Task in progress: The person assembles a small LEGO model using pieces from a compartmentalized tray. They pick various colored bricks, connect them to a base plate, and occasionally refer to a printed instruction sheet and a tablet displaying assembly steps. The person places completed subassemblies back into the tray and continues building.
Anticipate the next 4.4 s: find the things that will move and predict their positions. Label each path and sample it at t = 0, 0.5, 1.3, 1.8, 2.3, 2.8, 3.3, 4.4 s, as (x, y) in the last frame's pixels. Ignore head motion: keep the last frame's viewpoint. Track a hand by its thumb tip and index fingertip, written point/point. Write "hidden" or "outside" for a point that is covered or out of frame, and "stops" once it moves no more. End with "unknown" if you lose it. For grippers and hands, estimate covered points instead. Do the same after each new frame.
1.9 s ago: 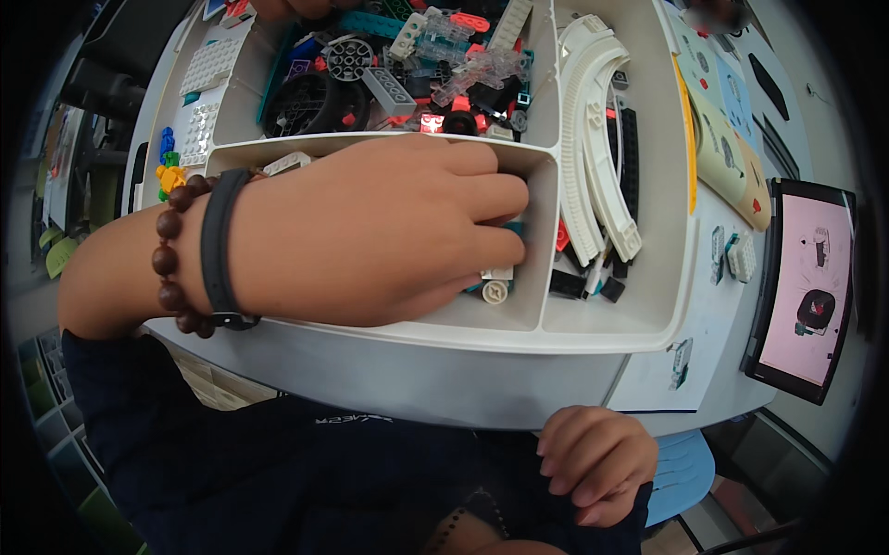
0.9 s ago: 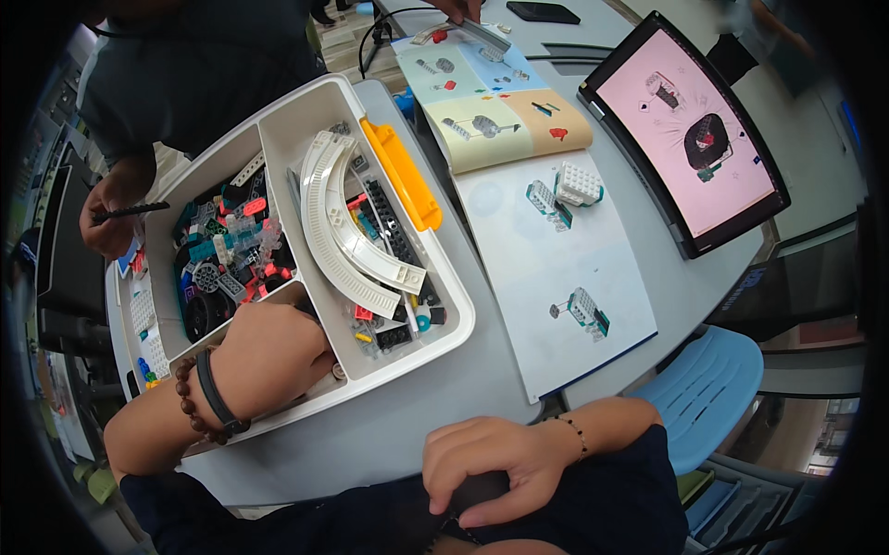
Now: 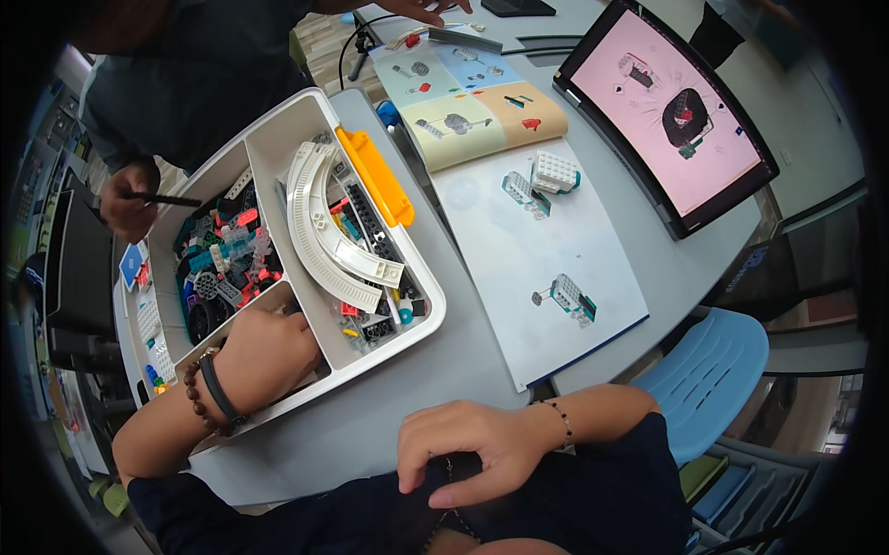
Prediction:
short black LEGO axle pin: hidden hidden (451, 84) (416, 104) (417, 109) (476, 140) (528, 124) (325, 200)
left hand: (310, 352)/(308, 340) (278, 209)/(293, 196) (433, 82)/(431, 83) (398, 103)/(405, 108) (403, 105)/(401, 121) (464, 133)/(463, 145) (467, 155)/(475, 143) (357, 467)/(368, 456)
right hand: (437, 499)/(412, 486) (448, 295)/(409, 274) (502, 137)/(480, 122) (467, 174)/(457, 160) (462, 176)/(455, 162) (476, 156)/(479, 136) (534, 139)/(537, 127) (341, 207)/(342, 193)

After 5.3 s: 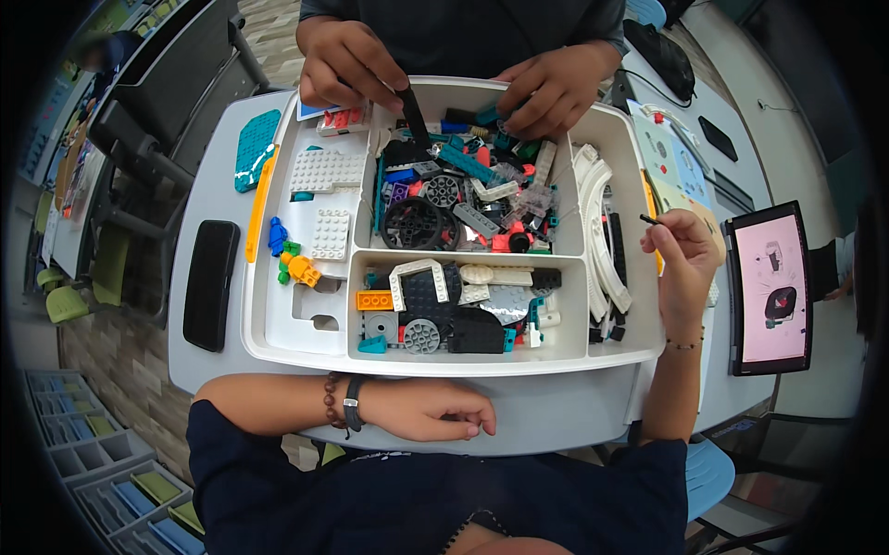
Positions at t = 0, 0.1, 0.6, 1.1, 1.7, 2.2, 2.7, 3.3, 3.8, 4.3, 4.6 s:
short black LEGO axle pin: (649, 219) (649, 219) (652, 215) (648, 218) (640, 234) hidden hidden (536, 316) stops
left hand: (475, 434)/(488, 434) (474, 433)/(488, 433) (475, 429)/(491, 429) (475, 429)/(487, 430) (473, 432)/(489, 431) (458, 425)/(470, 425) (455, 425)/(468, 424) (453, 423)/(468, 424) (453, 424)/(467, 423) (448, 420)/(461, 420) (445, 418)/(459, 418)
right hand: (655, 229)/(658, 218) (653, 228)/(657, 219) (658, 224)/(659, 216) (655, 225)/(656, 217) (648, 240)/(650, 232) (624, 278)/(635, 271) (547, 334)/(566, 328) (548, 332)/(561, 323) (548, 331)/(554, 320) (540, 328)/(556, 322) (534, 327)/(551, 319)

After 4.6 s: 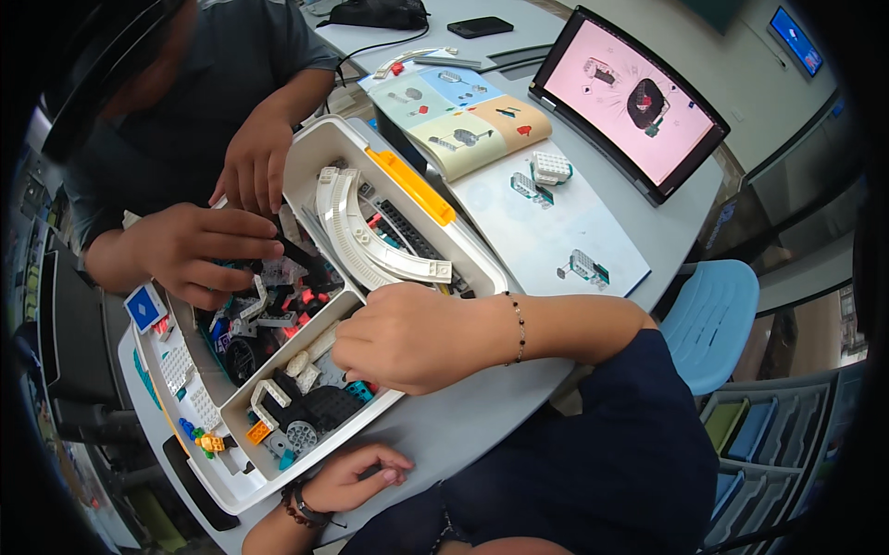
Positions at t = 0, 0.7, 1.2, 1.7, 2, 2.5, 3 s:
left hand: (394, 475)/(409, 466) (408, 471)/(426, 464) (395, 547)/(405, 532) (276, 239)/(295, 229) (278, 238)/(277, 240) (293, 245)/(288, 241) (255, 201)/(256, 207)
right hand: (361, 378)/(367, 363) (377, 368)/(373, 363) stops

